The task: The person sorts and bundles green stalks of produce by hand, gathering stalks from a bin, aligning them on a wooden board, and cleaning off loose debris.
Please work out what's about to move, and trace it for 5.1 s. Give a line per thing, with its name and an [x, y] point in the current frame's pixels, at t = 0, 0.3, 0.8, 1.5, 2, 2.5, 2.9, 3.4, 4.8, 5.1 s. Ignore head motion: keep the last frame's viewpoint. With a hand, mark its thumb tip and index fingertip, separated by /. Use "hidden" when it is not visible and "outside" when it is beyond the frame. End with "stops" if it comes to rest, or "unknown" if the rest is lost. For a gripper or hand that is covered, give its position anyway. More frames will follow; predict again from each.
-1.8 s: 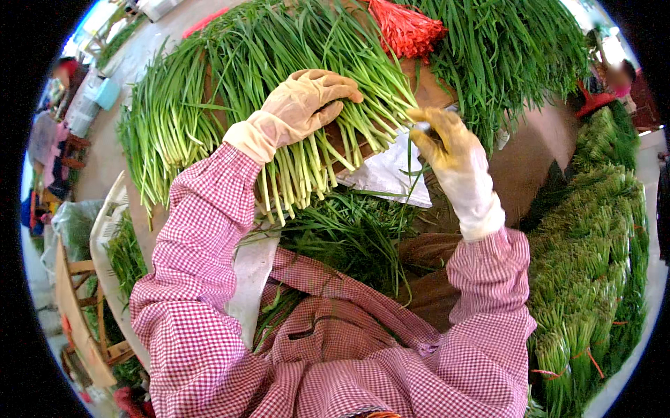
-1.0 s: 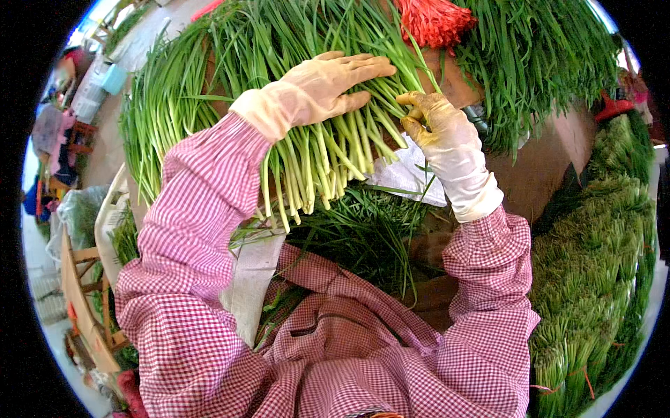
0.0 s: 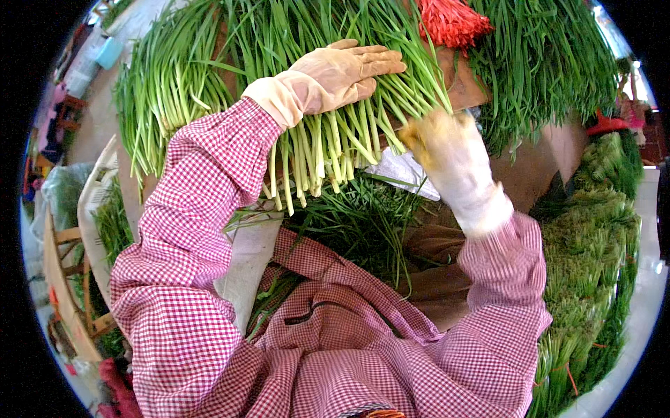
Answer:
right hand: [411, 151]/[414, 153] [398, 234]/[401, 221] [393, 124]/[391, 116] [338, 209]/[336, 191] [409, 115]/[400, 98] [414, 102]/[412, 93] [382, 306]/[378, 297] [412, 102]/[415, 83] [411, 106]/[405, 94] [406, 100]/[406, 93]

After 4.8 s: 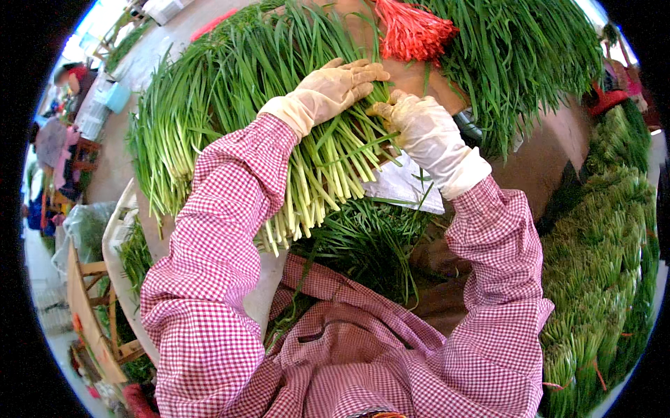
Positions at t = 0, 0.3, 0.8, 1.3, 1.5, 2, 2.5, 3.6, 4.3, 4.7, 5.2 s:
single green stalk: hidden hidden [372, 236] [396, 296] [375, 336] [138, 286] hidden hidden hidden hidden hidden
left hand: [370, 89]/[387, 77] [371, 92]/[387, 77] [369, 88]/[385, 73] [413, 340]/[441, 306] [389, 349]/[408, 333] [137, 304]/[140, 273] [286, 125]/[303, 123] [270, 227]/[254, 186] [363, 105]/[390, 85] stops
right hand: [387, 127]/[379, 116] [382, 122]/[381, 115] [378, 330]/[379, 318] [439, 350]/[432, 332] [443, 355]/[440, 338] [453, 219]/[454, 197] [394, 250]/[392, 236] [400, 121]/[400, 103] [384, 127]/[389, 121] [406, 293]/[410, 287] [378, 132]/[383, 128]

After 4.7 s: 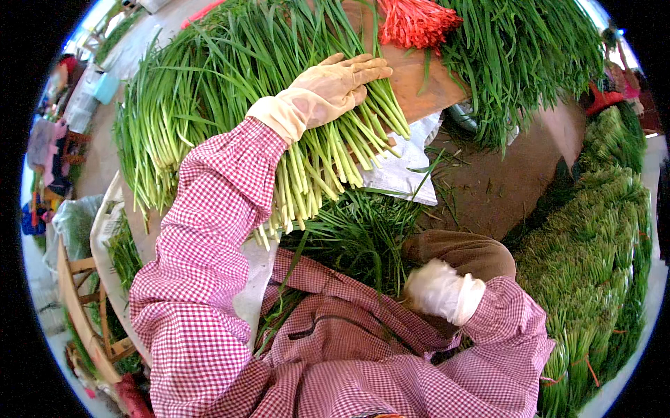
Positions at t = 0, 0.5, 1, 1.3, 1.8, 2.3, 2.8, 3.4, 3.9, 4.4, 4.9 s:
large bunch of green stalks: [301, 96] [301, 96] [301, 96] [301, 96] [301, 96] [301, 96] [301, 96] [301, 96] [295, 100] [276, 92] [317, 108]
left hand: [364, 91]/[391, 71] [361, 93]/[391, 70] [359, 91]/[392, 70] [360, 91]/[396, 67] [354, 92]/[393, 63] [358, 93]/[394, 63] [363, 89]/[390, 66] [363, 87]/[389, 66] [280, 145]/[269, 86] [289, 162]/[242, 124] [266, 150]/[258, 114]
right hand: [402, 287]/[406, 280] [377, 120]/[381, 116] [394, 257]/[400, 245] [392, 108]/[384, 95] [384, 117]/[377, 93] [384, 112]/[381, 95] [381, 117]/[378, 105] [404, 284]/[412, 271] [380, 105]/[375, 82] [352, 113]/[360, 83] [404, 134]/[400, 119]

